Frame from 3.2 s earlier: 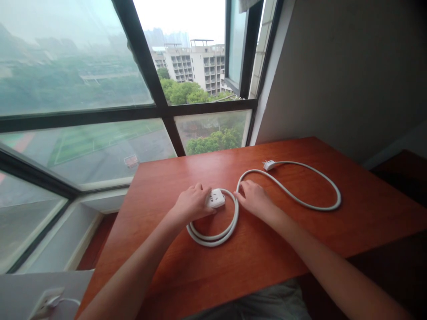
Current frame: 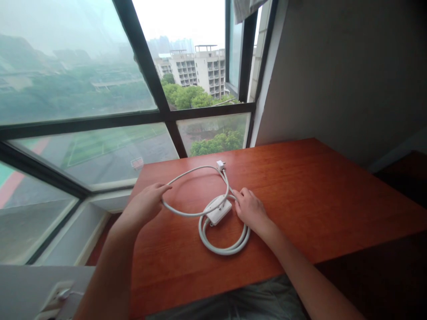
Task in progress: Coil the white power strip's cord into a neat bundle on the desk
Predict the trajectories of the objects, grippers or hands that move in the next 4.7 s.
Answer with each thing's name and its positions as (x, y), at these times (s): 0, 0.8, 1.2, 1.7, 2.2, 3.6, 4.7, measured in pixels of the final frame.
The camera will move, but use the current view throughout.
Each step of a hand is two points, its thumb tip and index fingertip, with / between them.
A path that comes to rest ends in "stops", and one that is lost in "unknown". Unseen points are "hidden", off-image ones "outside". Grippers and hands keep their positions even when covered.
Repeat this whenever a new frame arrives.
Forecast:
white power strip with cord: (219, 210) (221, 207) (226, 191) (225, 183) (227, 182) (225, 185) (219, 178)
left hand: (160, 199)/(174, 190) (189, 188)/(192, 190) (139, 253)/(147, 255) (232, 280)/(236, 283) (222, 187)/(221, 182) (189, 194)/(191, 188) (206, 193)/(201, 199)
right hand: (237, 201)/(233, 195) (237, 196)/(234, 193) (241, 182)/(239, 181) (241, 177)/(240, 175) (239, 177)/(242, 177) (245, 175)/(245, 177) (239, 172)/(240, 172)

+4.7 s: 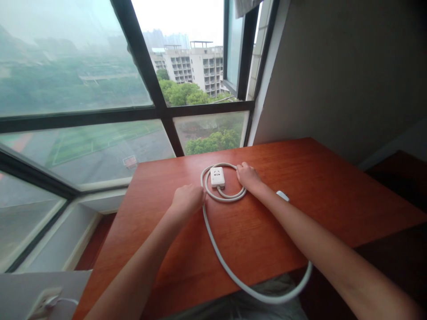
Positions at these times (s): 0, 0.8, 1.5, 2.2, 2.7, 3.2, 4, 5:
white power strip with cord: (218, 177) (217, 177) (220, 176) (213, 176) (204, 175) (206, 178) (199, 179) (208, 187)
left hand: (205, 192)/(199, 198) (209, 173)/(207, 176) (225, 182)/(215, 171) (217, 184)/(207, 172) (211, 177)/(206, 173) (212, 183)/(209, 173) (205, 180)/(203, 177) (210, 195)/(210, 175)
right hand: (238, 170)/(239, 171) (238, 169)/(238, 170) (238, 175)/(238, 172) (230, 246)/(224, 240) (248, 220)/(248, 221) (250, 216)/(241, 196) (243, 224)/(232, 202) unknown

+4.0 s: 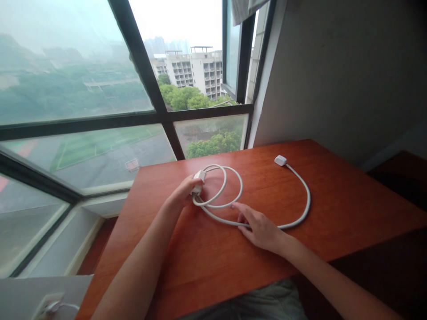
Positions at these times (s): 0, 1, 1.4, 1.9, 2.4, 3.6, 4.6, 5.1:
white power strip with cord: (199, 182) (209, 190) (214, 190) (221, 190) (221, 184) (225, 186) (214, 183) (213, 183)
left hand: (205, 183)/(203, 180) (211, 198)/(211, 178) (214, 200)/(215, 177) (221, 198)/(222, 177) (225, 189)/(216, 168) (228, 191)/(219, 171) (220, 185)/(212, 175) unknown

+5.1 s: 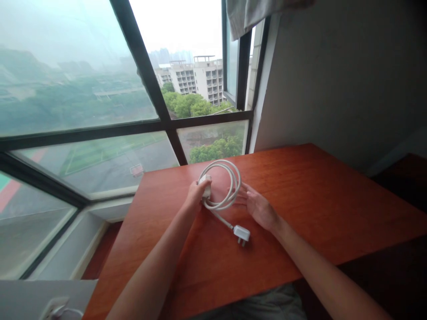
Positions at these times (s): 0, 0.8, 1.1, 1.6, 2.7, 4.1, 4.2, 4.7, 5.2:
white power strip with cord: (214, 188) (210, 187) (218, 189) (221, 190) (227, 190) (267, 169) stops
right hand: (245, 194)/(235, 185) (238, 206)/(234, 194) (242, 194)/(243, 194) (237, 203)/(239, 201) (250, 197)/(250, 190) (282, 184)/(283, 180) (284, 185)/(287, 179) (277, 184)/(274, 181) (276, 184)/(272, 184)

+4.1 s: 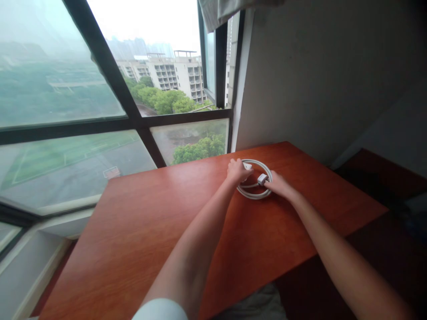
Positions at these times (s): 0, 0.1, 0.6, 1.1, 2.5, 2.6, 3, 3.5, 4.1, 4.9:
left hand: (253, 170)/(242, 165) (254, 169)/(243, 165) (251, 185)/(244, 168) (249, 178)/(243, 168) (196, 200)/(200, 200) stops
right hand: (262, 183)/(263, 179) (263, 184)/(266, 178) (257, 183)/(254, 180) (256, 183)/(253, 184) (201, 198)/(196, 198) stops

